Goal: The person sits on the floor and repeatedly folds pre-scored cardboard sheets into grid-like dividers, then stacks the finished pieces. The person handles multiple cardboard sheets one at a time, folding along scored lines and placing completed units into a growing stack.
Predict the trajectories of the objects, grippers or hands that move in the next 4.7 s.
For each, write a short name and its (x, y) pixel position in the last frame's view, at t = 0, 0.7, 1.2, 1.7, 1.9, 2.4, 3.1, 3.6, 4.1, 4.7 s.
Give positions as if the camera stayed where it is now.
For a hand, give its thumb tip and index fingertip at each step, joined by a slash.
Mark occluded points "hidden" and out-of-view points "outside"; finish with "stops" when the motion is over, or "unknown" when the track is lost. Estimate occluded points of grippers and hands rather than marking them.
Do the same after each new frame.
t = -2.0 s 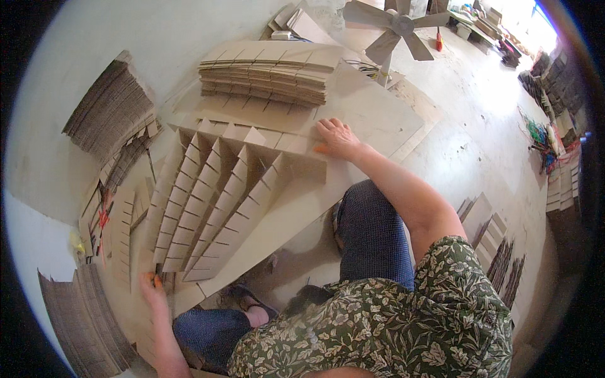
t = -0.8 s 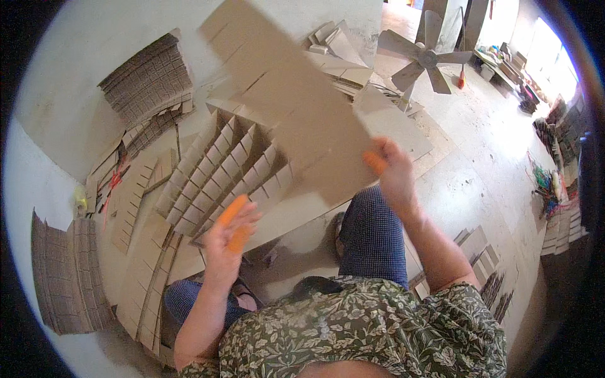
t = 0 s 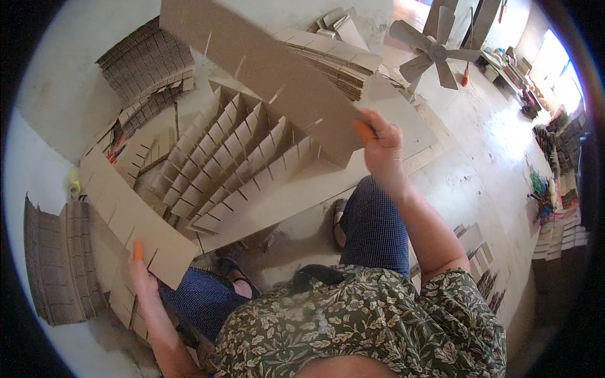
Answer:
cardboard grid divider: (232, 165) (231, 164) (246, 166) (238, 168) (235, 169) (235, 173) (242, 187) (241, 187) (245, 171) (245, 167)
slotted cardboard strip: (260, 71) (263, 95) (284, 99) (274, 99) (272, 101) (271, 104) (274, 118) (280, 117) (288, 117) (280, 121)
slotted cardboard strip: (132, 219) (147, 208) stops
left hand: (136, 241)/(141, 240) (229, 224)/(221, 209) (264, 237)/(261, 229) (237, 223)/(231, 212) (234, 220)/(228, 208) (183, 180)/(177, 174) (182, 187)/(175, 182) (184, 174)/(178, 172) (292, 199)/(287, 187) (293, 190)/(288, 184)
right hand: (357, 125)/(356, 114) (345, 125)/(341, 115) (366, 127)/(361, 116) (346, 126)/(343, 121) (346, 126)/(343, 120) (347, 129)/(341, 120) (364, 147)/(358, 139) (369, 149)/(366, 143) (367, 150)/(359, 139) (359, 163)/(360, 156)

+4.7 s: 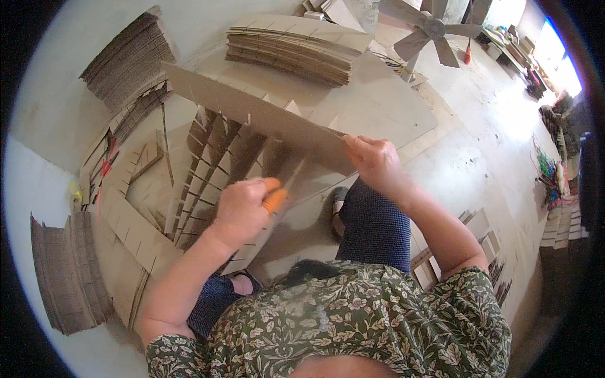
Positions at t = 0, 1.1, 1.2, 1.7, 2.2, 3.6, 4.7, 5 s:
cardboard grid divider: (232, 165) (240, 180) (236, 180) (242, 181) (241, 182) (247, 183) (243, 180) (251, 179)
slotted cardboard strip: (260, 115) (258, 115) (256, 113) (245, 108) (250, 115) (267, 124) (250, 118) (258, 125)
left hand: (278, 190)/(273, 183) (223, 142)/(217, 141) (200, 137)/(193, 136) (176, 148)/(173, 150) (181, 147)/(178, 148) (251, 145)/(248, 137) (236, 144)/(229, 135) (248, 146)/(246, 140)
right hand: (352, 154)/(351, 147) (343, 149)/(320, 125) (347, 146)/(322, 122) (346, 143)/(328, 116) (353, 140)/(324, 118) (344, 138)/(314, 117) (288, 119)/(265, 101) (302, 131)/(275, 116)

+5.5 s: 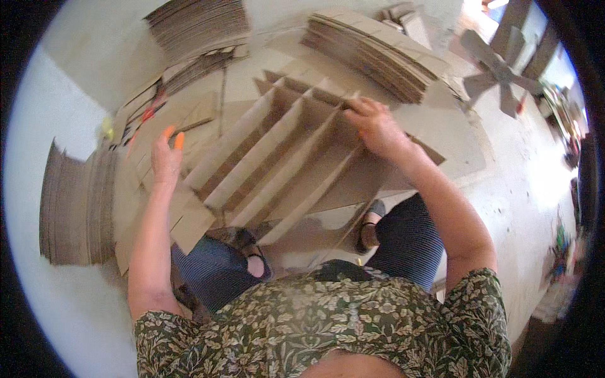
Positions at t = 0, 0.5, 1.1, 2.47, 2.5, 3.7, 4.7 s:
cardboard grid divider: (293, 156) (281, 146) (312, 147) stops
slotted cardboard strip: (336, 112) (329, 100) (346, 103) stops
slotted cardboard strip: (180, 203) (178, 195) (175, 187) (349, 89) (350, 84) (336, 123) (351, 110)
slotted cardboard strip: hidden hidden hidden hidden hidden (166, 208) (155, 219)
left hand: (182, 137)/(169, 129) (170, 187)/(146, 187) (152, 178)/(156, 174) (210, 199)/(213, 193) (212, 199)/(214, 193) (231, 199)/(235, 197) (191, 191)/(184, 189)
right hand: (364, 129)/(347, 113) (362, 119)/(353, 103) (386, 177)/(382, 161) (436, 151)/(428, 125) (437, 149)/(427, 123) (406, 157)/(392, 133) (418, 149)/(414, 132)

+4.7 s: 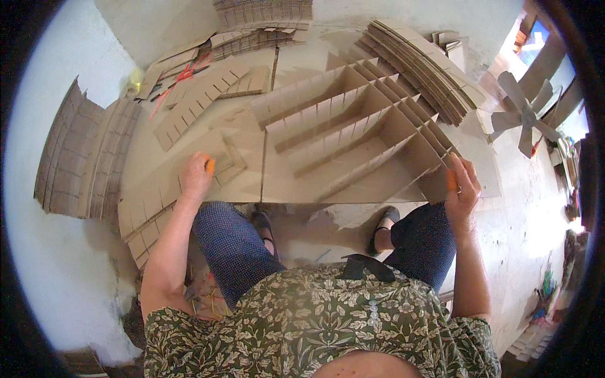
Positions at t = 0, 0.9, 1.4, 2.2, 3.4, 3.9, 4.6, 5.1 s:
slotted cardboard strip: (170, 184) (428, 93) (412, 115) (383, 127) hidden hidden hidden hidden
slotted cardboard strip: hidden hidden hidden (188, 185) (331, 145) (384, 109) stops
left hand: (212, 163)/(206, 159) (279, 201)/(282, 191) (284, 201)/(288, 195) (267, 195)/(265, 180) (315, 218)/(319, 198) (277, 200)/(281, 192) stops
right hand: (451, 170)/(452, 154) (474, 173)/(474, 162) (446, 179)/(445, 171) (425, 188)/(427, 191) (413, 179)/(406, 171) (443, 182)/(442, 175) stops

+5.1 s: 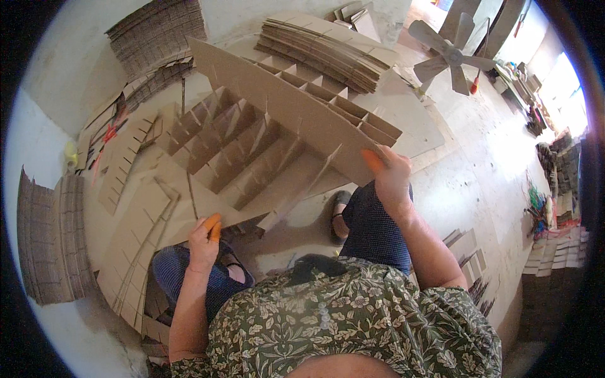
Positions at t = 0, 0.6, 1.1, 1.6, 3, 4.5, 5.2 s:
cardboard grid divider: (265, 142) (265, 142) (265, 142) (261, 137) (272, 146) (274, 129) (274, 128)
slotted cardboard strip: (285, 106) (278, 125) (277, 120) (260, 129) (272, 139) (279, 135) (248, 156)
bunch of slotted cardboard strips: (137, 248) (137, 248) (137, 248) (137, 248) (137, 248) (137, 248) (121, 288)
left hand: (218, 225)/(219, 217) (219, 226)/(219, 218) (175, 170)/(171, 160) (201, 171)/(198, 170) (251, 153)/(244, 140) (149, 300)/(141, 297) (167, 263)/(160, 253)
right hand: (367, 154)/(365, 147) (355, 161)/(355, 157) (350, 163)/(352, 131) (349, 169)/(332, 141) (364, 176)/(342, 150) (334, 131)/(325, 120) (344, 164)/(337, 158)

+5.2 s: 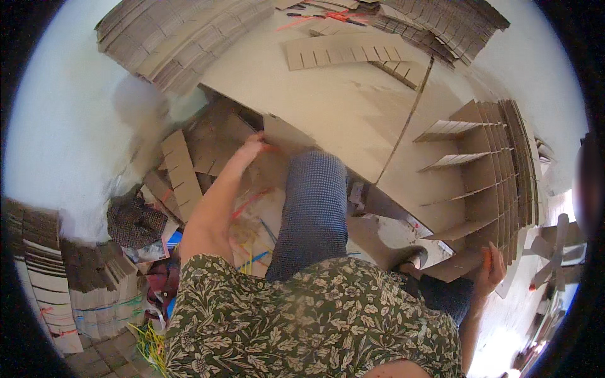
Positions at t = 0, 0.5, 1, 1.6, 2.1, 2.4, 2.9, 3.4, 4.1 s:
cardboard grid divider: (477, 180) (476, 180) (478, 178) (497, 194) (497, 194) (497, 194) (497, 194) (497, 194) (496, 201)
bunch of slotted cardboard strips: (282, 140) (233, 128) (320, 87) (360, 86) (401, 114) stops
slotted cardboard strip: hidden hidden hidden hidden (405, 63) (504, 173) (523, 200) (500, 189) (499, 189)
left hand: (275, 151)/(275, 136) (230, 146)/(229, 137) (291, 93)/(291, 67) (373, 79)/(382, 72) (393, 40)/(402, 36) (504, 149)/(518, 155) (421, 242)/(430, 229) (398, 222)/(406, 216) (423, 260)/(432, 245)
right hand: (487, 252)/(490, 244) (479, 254)/(481, 244) (487, 246)/(497, 232) (454, 223)/(474, 198) (470, 235)/(487, 217) (507, 222)/(532, 205) (505, 280)/(508, 276) (490, 266)/(494, 263) (490, 263)/(493, 262)

